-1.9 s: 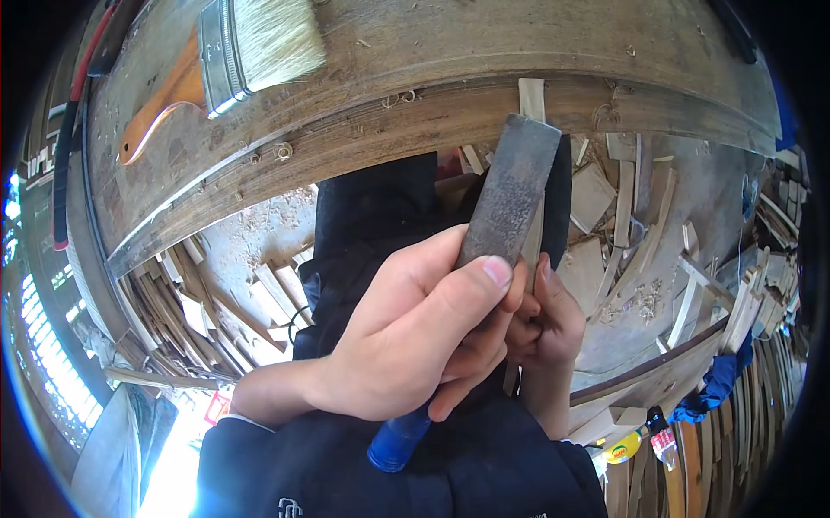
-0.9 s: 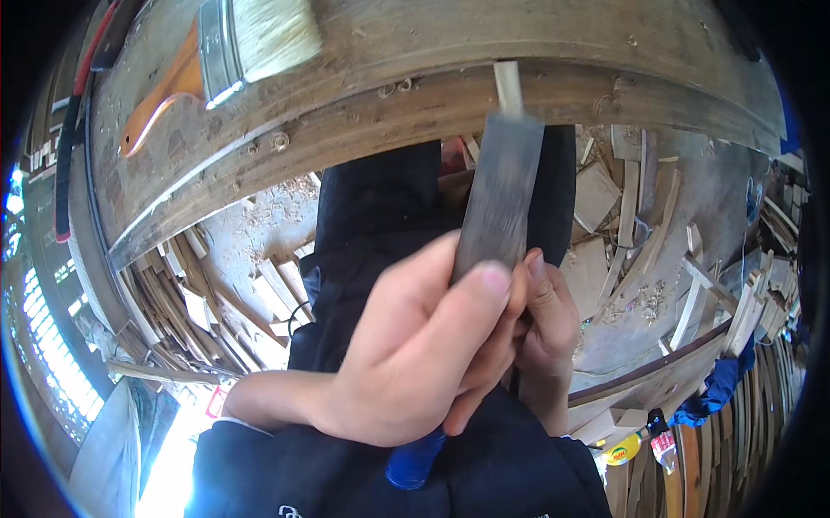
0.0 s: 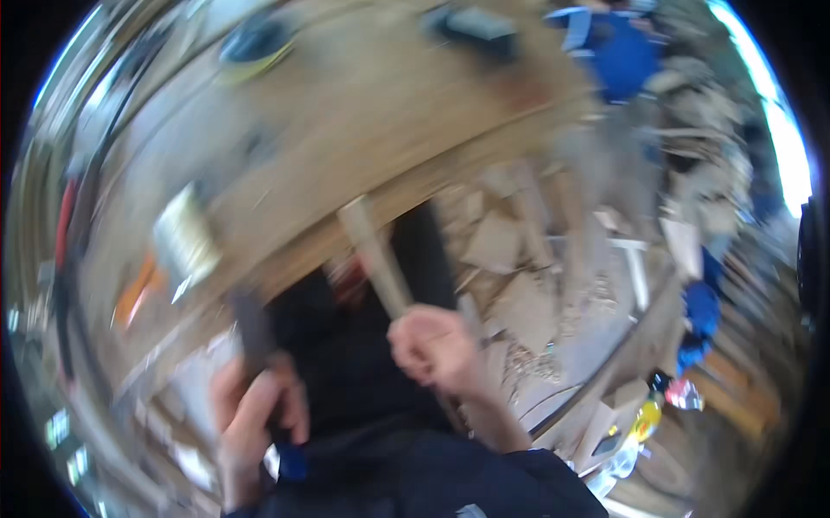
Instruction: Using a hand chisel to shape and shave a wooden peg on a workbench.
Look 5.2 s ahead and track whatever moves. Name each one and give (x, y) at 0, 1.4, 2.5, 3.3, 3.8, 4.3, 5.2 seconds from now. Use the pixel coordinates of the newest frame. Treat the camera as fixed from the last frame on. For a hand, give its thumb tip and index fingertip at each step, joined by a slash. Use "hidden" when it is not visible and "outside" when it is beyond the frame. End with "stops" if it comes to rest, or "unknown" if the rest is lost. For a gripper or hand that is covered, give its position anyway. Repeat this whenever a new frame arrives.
flat steel chisel with blue handle: (263, 366) (233, 294) (246, 301) (247, 272) (222, 256) (250, 293) (318, 366)
long thin wooden peg stick: (399, 304) (423, 345) (422, 332) (429, 338) (423, 352) (306, 278) (382, 316)
left hand: (267, 375)/(285, 380) (287, 292)/(293, 282) (288, 294)/(299, 303) (265, 287)/(294, 270) (270, 276)/(285, 296) unknown
right hand: (407, 322)/(399, 345) (353, 323)/(354, 336) (343, 302)/(346, 326) (327, 308)/(335, 315) (314, 308)/(332, 316) (331, 304)/(317, 307) (383, 282)/(378, 324)

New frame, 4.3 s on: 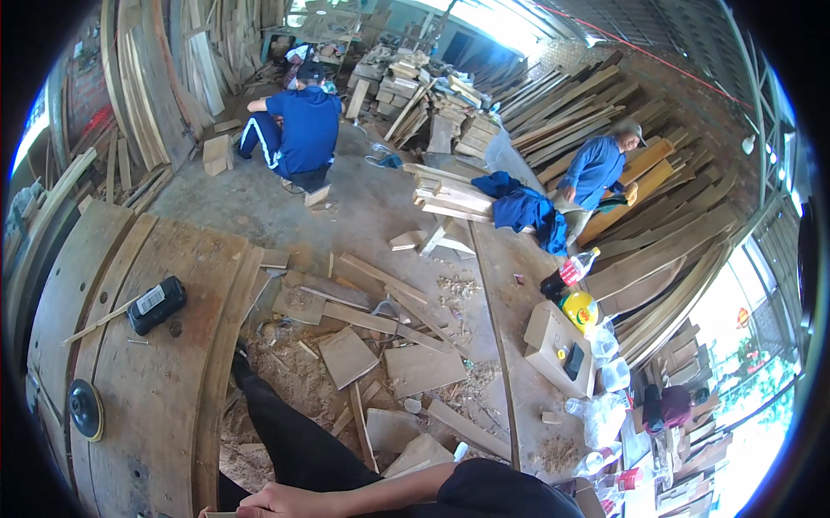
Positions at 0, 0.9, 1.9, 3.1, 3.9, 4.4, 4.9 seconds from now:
long thin wooden peg stick: (223, 514) (272, 503) (264, 517) (261, 509) (262, 517) (253, 511) outside
right hand: (244, 517)/outside (253, 486)/(277, 508) (250, 506)/outside (255, 505)/outside (248, 504)/outside (255, 514)/outside (255, 517)/outside

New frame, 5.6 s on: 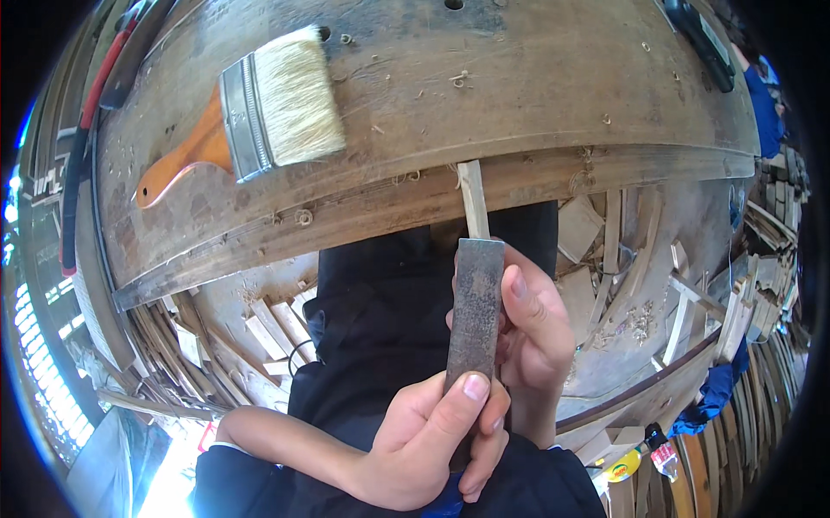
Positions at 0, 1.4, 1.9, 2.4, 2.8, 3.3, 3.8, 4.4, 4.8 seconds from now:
flat steel chisel with blue handle: (469, 365) (493, 342) (480, 345) (470, 345) (470, 342) (472, 330) (480, 324) (469, 328) (471, 341)
long thin wooden peg stick: (490, 285) hidden (508, 294) (498, 289) (497, 276) (500, 269) (502, 274) (503, 280) (500, 291)
left hand: (467, 374)/(487, 423) (477, 318)/(515, 382) (475, 351)/(499, 407) (465, 348)/(487, 407) (461, 343)/(479, 411) (469, 339)/(480, 412) (470, 321)/(487, 399) (463, 340)/(482, 404) (469, 348)/(484, 410)
right hand: (519, 269)/(457, 258) (533, 280)/(488, 296) (521, 249)/(478, 288) (509, 250)/(479, 261) (515, 266)/(480, 254) (516, 272)/(483, 259) (523, 265)/(471, 249) (518, 250)/(477, 273) (505, 254)/(468, 253)

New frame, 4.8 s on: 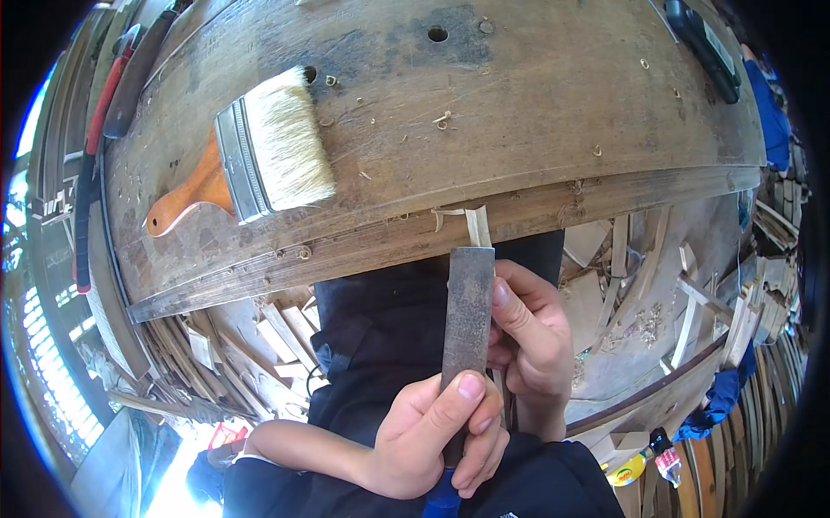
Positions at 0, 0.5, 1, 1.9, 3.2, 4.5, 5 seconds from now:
flat steel chisel with blue handle: (463, 365) (464, 356) (471, 347) (487, 329) hidden hidden hidden
long thin wooden peg stick: (493, 317) (492, 311) (485, 237) hidden hidden hidden hidden
left hand: (460, 372)/(473, 429) (462, 370)/(472, 429) (466, 346)/(488, 408) (484, 344)/(508, 408) (392, 241)/(378, 274) (383, 250)/(376, 275) (382, 248)/(375, 274)
right hand: (498, 282)/(464, 279) (502, 281)/(461, 279) (497, 290)/(458, 273) (504, 286)/(467, 273) (697, 290)/(488, 376) unknown

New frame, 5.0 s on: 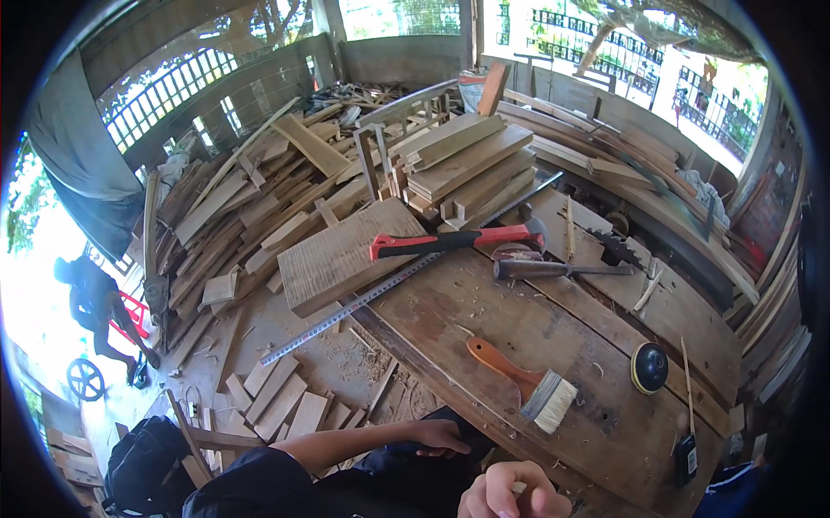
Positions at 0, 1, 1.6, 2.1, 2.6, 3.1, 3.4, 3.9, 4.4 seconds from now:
long thin wooden peg stick: hidden (549, 500) (550, 487) (568, 487) (546, 481) (547, 482) (541, 474) (552, 481) (554, 492)
right hand: (557, 479)/(514, 517) (588, 461)/(559, 476) (599, 441)/(569, 466) (613, 470)/(574, 472) (587, 465)/(547, 470) (592, 463)/(548, 469) (583, 456)/(534, 468) (585, 485)/(546, 482) (577, 506)/(547, 486)

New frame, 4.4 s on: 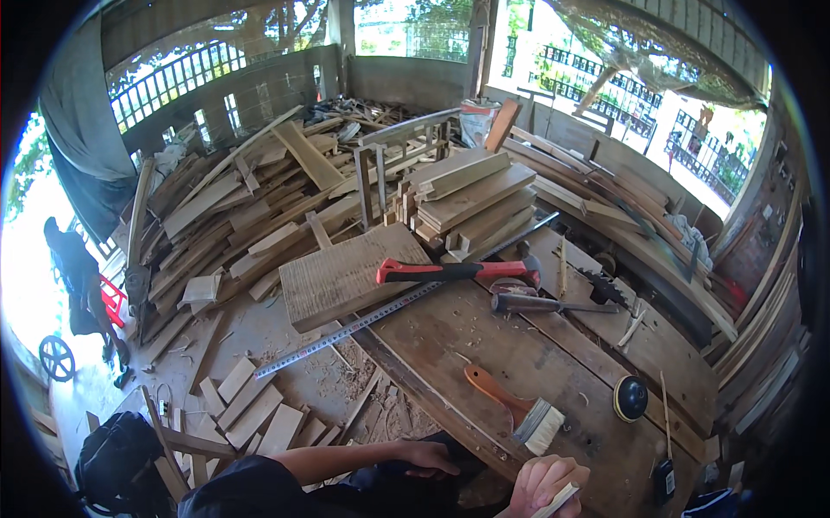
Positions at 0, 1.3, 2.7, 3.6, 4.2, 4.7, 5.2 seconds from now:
flat steel chisel with blue handle: hidden hidden hidden hidden hidden (392, 465) (409, 461)
long thin wooden peg stick: (555, 504) (561, 515) (555, 510) (564, 517) (534, 513) outside outside
right hand: (576, 515)/(548, 499) (587, 505)/(556, 512) (594, 498)/(555, 504) (586, 505)/(556, 517) (571, 489)/(550, 466) (561, 479)/(549, 466) (572, 516)/(549, 516)

